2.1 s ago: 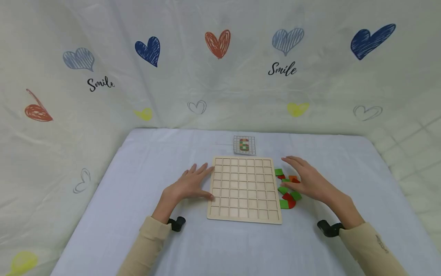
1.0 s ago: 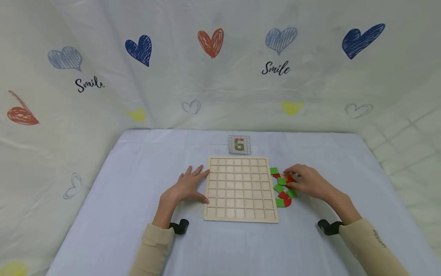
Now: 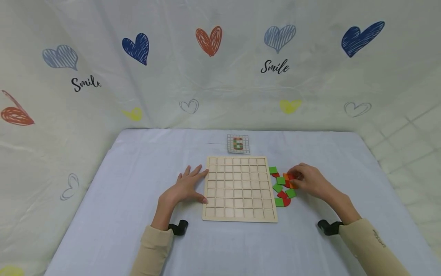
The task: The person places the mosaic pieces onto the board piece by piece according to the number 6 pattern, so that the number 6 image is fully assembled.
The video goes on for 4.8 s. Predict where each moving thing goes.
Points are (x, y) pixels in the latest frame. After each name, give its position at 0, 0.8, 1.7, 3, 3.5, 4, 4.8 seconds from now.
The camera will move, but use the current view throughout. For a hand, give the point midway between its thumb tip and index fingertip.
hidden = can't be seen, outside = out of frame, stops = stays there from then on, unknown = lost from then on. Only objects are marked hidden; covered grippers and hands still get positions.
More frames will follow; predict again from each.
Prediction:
red quarter-circle tile: (291, 176) (288, 173) (266, 170) (245, 168) stops
right hand: (296, 179) (293, 175) (270, 171) (249, 167) (250, 166) (263, 166) (283, 171)

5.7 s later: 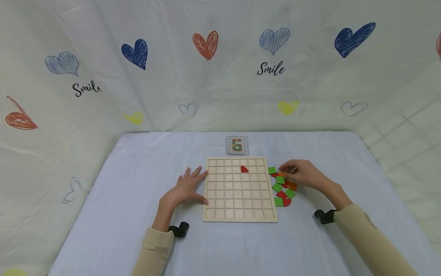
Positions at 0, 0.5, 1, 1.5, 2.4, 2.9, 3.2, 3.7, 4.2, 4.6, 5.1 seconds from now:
orange square tile: (282, 175) (283, 175) (283, 173) (274, 170) (258, 168) (251, 167) (246, 168) (241, 168) (238, 169) stops
right hand: (288, 174) (289, 176) (287, 175) (278, 171) (264, 169) (257, 169) (252, 170) (246, 170) (243, 170) (243, 170) (248, 169)

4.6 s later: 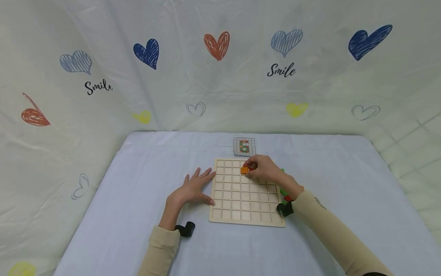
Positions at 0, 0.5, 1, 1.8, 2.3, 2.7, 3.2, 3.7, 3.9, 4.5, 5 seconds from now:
red quarter-circle tile: hidden hidden hidden hidden hidden (293, 188) (295, 185) (294, 183) (294, 182) (296, 179) (290, 177)
right hand: (251, 172) (256, 171) (270, 171) (288, 181) (297, 184) (298, 188) (298, 188) (301, 185) (301, 186) (298, 181) (293, 180)

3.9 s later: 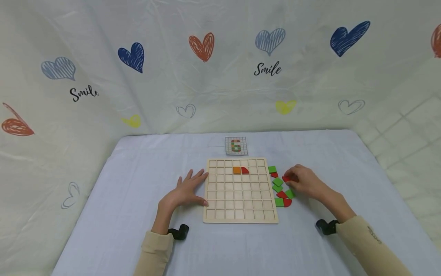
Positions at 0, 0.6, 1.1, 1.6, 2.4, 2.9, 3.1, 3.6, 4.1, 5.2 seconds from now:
red quarter-circle tile: (286, 179) (287, 175) (282, 173) (266, 173) (246, 167) (233, 169) (231, 170) stops
right hand: (292, 182) (289, 177) (284, 176) (271, 174) (249, 168) (239, 167) (236, 167) (234, 169) (233, 168) (238, 170)

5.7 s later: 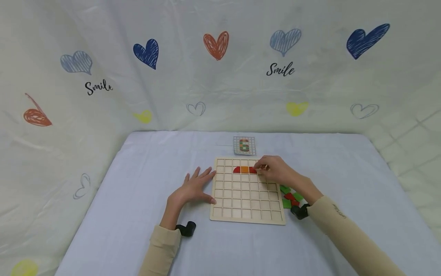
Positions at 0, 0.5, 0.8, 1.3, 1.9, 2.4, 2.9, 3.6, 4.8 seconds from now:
green square tile: (298, 196) (298, 196) (298, 196) (298, 196) (298, 196) (298, 196) (298, 196) (295, 192) (273, 183)
right hand: (263, 171) (278, 174) (285, 176) (301, 182) (311, 190) (308, 193) (305, 198) (299, 194) (278, 186)

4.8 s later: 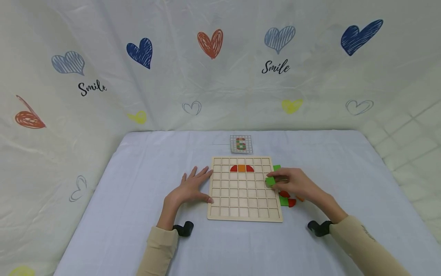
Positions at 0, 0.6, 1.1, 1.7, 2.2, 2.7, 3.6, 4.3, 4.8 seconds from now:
green square tile: (270, 181) (259, 178) (251, 176) (241, 175) (236, 175) stops
right hand: (275, 184) (264, 180) (257, 178) (248, 177) (242, 176) (239, 177) (259, 172) (278, 169) (287, 172)

